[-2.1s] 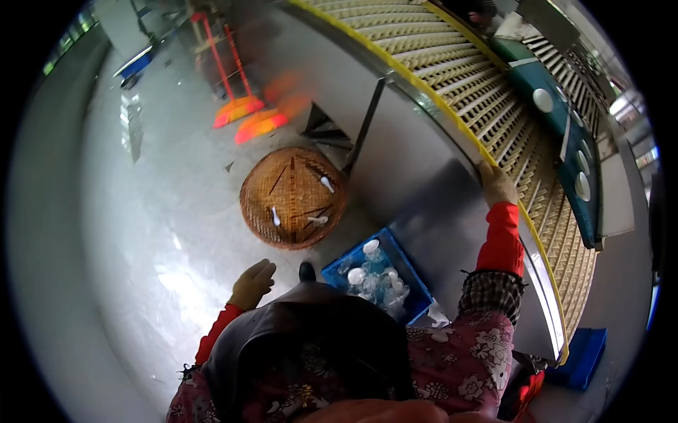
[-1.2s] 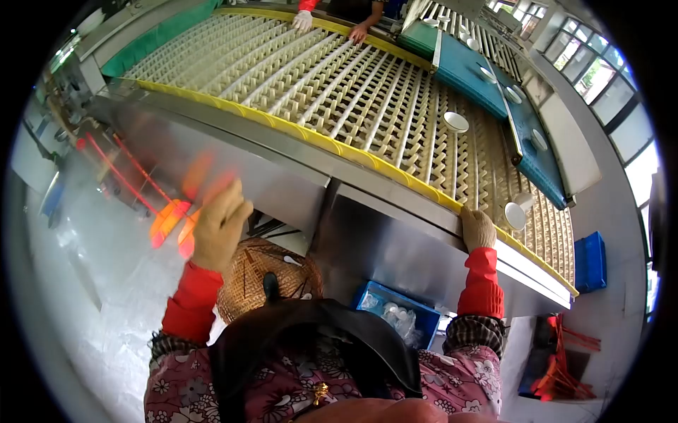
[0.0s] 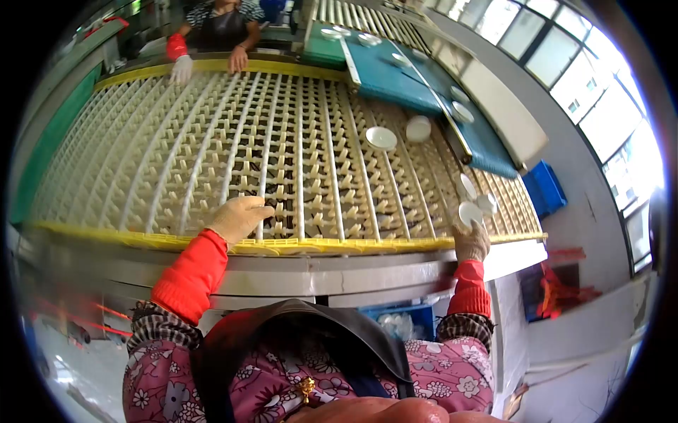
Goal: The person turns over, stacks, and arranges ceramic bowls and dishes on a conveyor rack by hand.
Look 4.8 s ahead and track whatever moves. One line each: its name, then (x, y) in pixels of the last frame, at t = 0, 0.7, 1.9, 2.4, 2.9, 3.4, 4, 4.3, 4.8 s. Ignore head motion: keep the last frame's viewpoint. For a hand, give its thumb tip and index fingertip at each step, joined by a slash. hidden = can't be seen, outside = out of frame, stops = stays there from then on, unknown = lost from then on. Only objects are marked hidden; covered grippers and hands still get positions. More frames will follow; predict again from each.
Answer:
white ceramic bowl: (470, 215) (454, 194) (174, 168) (138, 161) stops
white ceramic bowl: (381, 137) (381, 137) (381, 137) (377, 139) (374, 140) (314, 196) (192, 164) (203, 154) (173, 158)
white ceramic bowl: (418, 129) (418, 129) (418, 129) (418, 129) (418, 129) (418, 129) (418, 129) (406, 129) (367, 141)
left hand: (271, 212)/(263, 208) (282, 203)/(267, 183) (162, 154)/(138, 161) (233, 164)/(206, 154) (271, 182)/(250, 171) (315, 201)/(311, 187) (187, 176)/(170, 180) (215, 157)/(195, 153) (295, 181)/(280, 141)
right hand: (453, 226)/(467, 221) (442, 199)/(447, 203) (320, 191)/(318, 181) (354, 138)/(361, 125) (359, 158)/(369, 158) (305, 201)/(305, 196) (368, 158)/(374, 148) (389, 144)/(403, 137) (356, 163)/(361, 163)

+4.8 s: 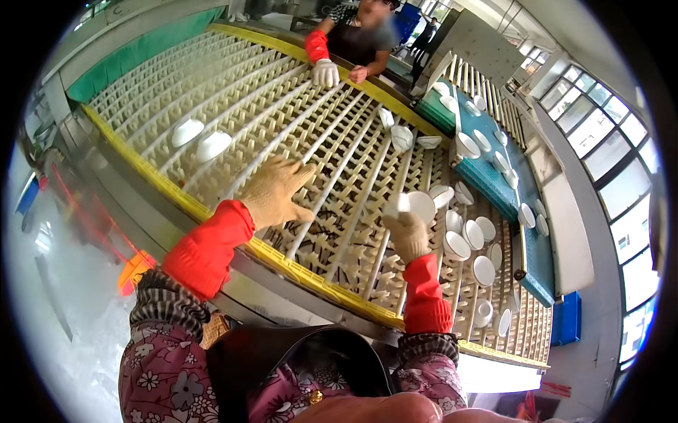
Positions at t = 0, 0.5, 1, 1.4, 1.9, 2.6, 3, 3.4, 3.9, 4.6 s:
white ceramic bowl: (400, 206) (299, 228) (249, 164) (239, 163) (239, 163) (239, 159) (253, 156) stops
white ceramic bowl: (421, 206) (421, 206) (409, 205) (367, 206) (344, 202) (303, 196) stops
white ceramic bowl: (457, 245) (457, 245) (457, 245) (457, 245) (457, 245) (450, 244) (437, 222) (382, 234) (331, 170) (296, 132)
left hand: (310, 215)/(313, 169) (309, 224)/(317, 217) (248, 158)/(234, 142) (301, 181)/(286, 149) (326, 258)/(338, 214) (285, 176)/(274, 164) (355, 228)/(346, 182) (375, 238)/(370, 223) (334, 161)/(320, 142) (413, 214)/(417, 180)
right hand: (382, 222)/(389, 223) (328, 217)/(328, 205) (393, 217)/(399, 222) (367, 215)/(360, 213) (319, 245)/(322, 243) (426, 228)/(429, 231) (428, 220)/(428, 210) (401, 217)/(381, 202) (384, 224)/(384, 210) (446, 277)/(448, 269)

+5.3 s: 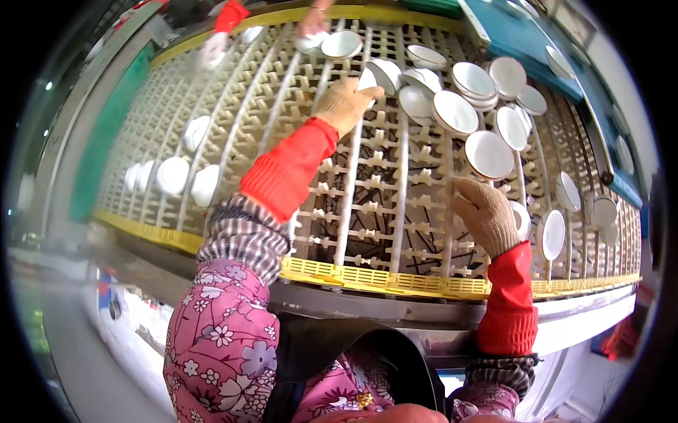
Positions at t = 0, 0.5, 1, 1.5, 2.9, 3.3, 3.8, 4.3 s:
white ceramic bowl: (369, 82) (241, 130) (251, 127) stops
white ceramic bowl: (456, 112) (456, 112) (452, 110) (396, 155) (288, 135) stops
white ceramic bowl: (416, 104) (416, 104) (416, 104) (416, 104) hidden (344, 113) (345, 124) (345, 124)
white ceramic bowl: (474, 80) (474, 80) (474, 80) (474, 80) (474, 80) (474, 80) (477, 81) (451, 103)
left hand: (380, 89)/(368, 97) (231, 111)/(212, 109) (426, 127)/(431, 97) (406, 177)/(390, 167) (411, 83)/(415, 71) (324, 106)/(337, 77) (478, 120)/(466, 79) (460, 132)/(448, 123)
right hand: (458, 203)/(456, 183) (455, 208)/(451, 187) (451, 219)/(448, 195) (455, 219)/(449, 197) (473, 238)/(460, 216) (478, 245)/(463, 222) (486, 250)/(472, 227) (496, 235)/(502, 198)

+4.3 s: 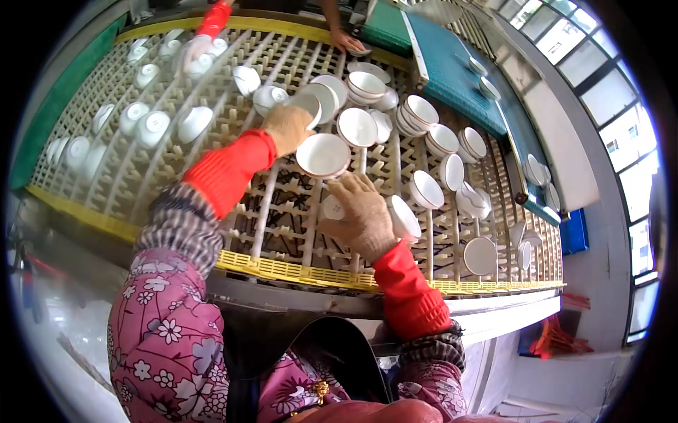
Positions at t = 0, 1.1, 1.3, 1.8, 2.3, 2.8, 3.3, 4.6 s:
white ceramic bowl: (302, 109) (138, 168) (138, 168) (138, 168) (121, 144) (121, 144) (119, 154) (119, 154)
white ceramic bowl: (323, 155) (333, 161) (326, 164) (247, 141) (133, 168) stops
white ceramic bowl: (403, 218) (403, 218) (403, 218) (371, 207) (334, 196) (162, 164) stops
white ceramic bowl: (426, 189) (426, 189) (426, 189) (426, 189) (426, 189) (426, 189) (419, 185) (223, 132)
white ceramic bowl: (321, 103) (321, 114) (321, 114) (321, 114) (321, 114) (321, 114) (316, 117) (288, 139)
left hand: (312, 137)/(302, 129) (220, 177)/(211, 145) (306, 194)/(310, 161) (257, 138)/(271, 113) (121, 148)/(122, 140) (134, 144)/(128, 138) (313, 124)/(291, 99) (286, 144)/(282, 111)
right hand: (328, 226)/(333, 189) (336, 203)/(344, 175) (347, 199)/(359, 175) (390, 202)/(406, 185) (353, 174)/(351, 151) (328, 165)/(326, 145) (411, 198)/(419, 194) (412, 177)/(424, 161)

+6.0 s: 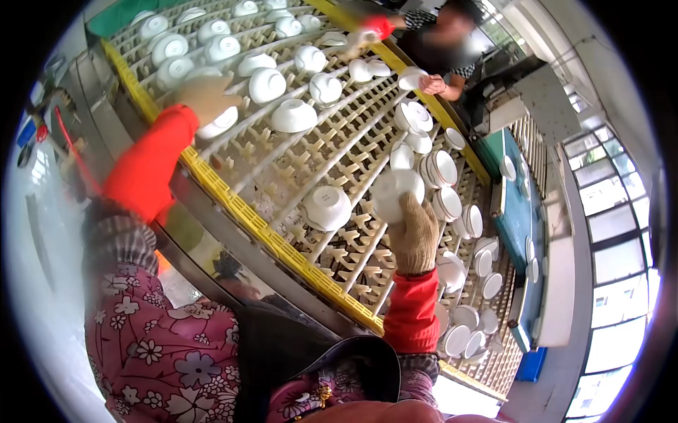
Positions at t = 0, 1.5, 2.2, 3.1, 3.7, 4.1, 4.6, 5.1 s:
white ceramic bowl: (217, 121) (202, 98) (202, 98) (202, 98) (202, 98) (202, 98) hidden hidden
white ceramic bowl: (397, 194) hidden (335, 110) stops
white ceramic bowl: hidden hidden hidden (392, 198) (278, 166) stops
white ceramic bowl: (432, 315) (432, 315) (432, 315) (432, 315) (432, 315) (390, 288) (242, 115) (240, 119)
white ceramic bowl: (447, 203) (447, 203) (447, 203) (447, 203) (422, 179) (411, 193) (386, 230) (331, 166)
left hand: (229, 103)/(225, 88) (262, 145)/(262, 117) (257, 138)/(252, 114) (312, 206)/(307, 187) (356, 260)/(378, 227) (368, 303)/(364, 295) (236, 118)/(234, 94) (317, 181)/(321, 136)
right hand: (387, 205)/(397, 192) (417, 271)/(421, 277) (370, 186)/(380, 170) (382, 209)/(398, 183) (401, 196)/(412, 194) (389, 207)/(399, 213) (409, 213)/(388, 206) (400, 238)/(417, 220)

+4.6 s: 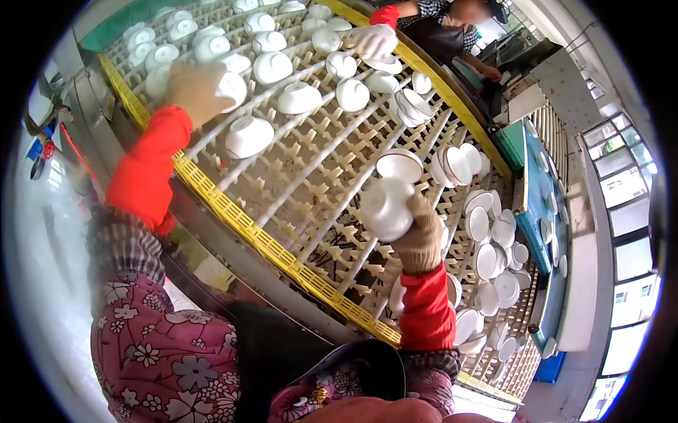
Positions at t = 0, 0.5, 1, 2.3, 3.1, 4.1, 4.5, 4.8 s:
white ceramic bowl: (386, 208) (325, 136) (325, 136) (325, 136) (325, 136) hidden hidden hidden
white ceramic bowl: (399, 166) (399, 166) (409, 175) (375, 177) stops
white ceramic dish: hidden hidden (440, 317) (440, 317) (268, 156) (235, 140) stops
white ceramic bowl: (478, 223) (478, 223) (478, 223) (478, 249) (450, 233) (321, 165) (321, 165) hidden
white ceramic dish: hidden hidden hidden hidden hidden (437, 224) (290, 197) (290, 197)
left hand: (227, 93)/(224, 69) (314, 153)/(316, 103) (407, 196)/(402, 163) (393, 312)/(425, 292) (300, 136)/(290, 133) (383, 143)/(370, 123) (354, 151)/(343, 123) (361, 139)/(366, 114)
right hand: (416, 189)/(393, 179) (409, 215)/(429, 195) (461, 236)/(476, 229) (457, 253)/(471, 249) (454, 248)/(462, 233) (469, 246)/(479, 226) (442, 274)/(458, 253) (442, 307)/(451, 288)

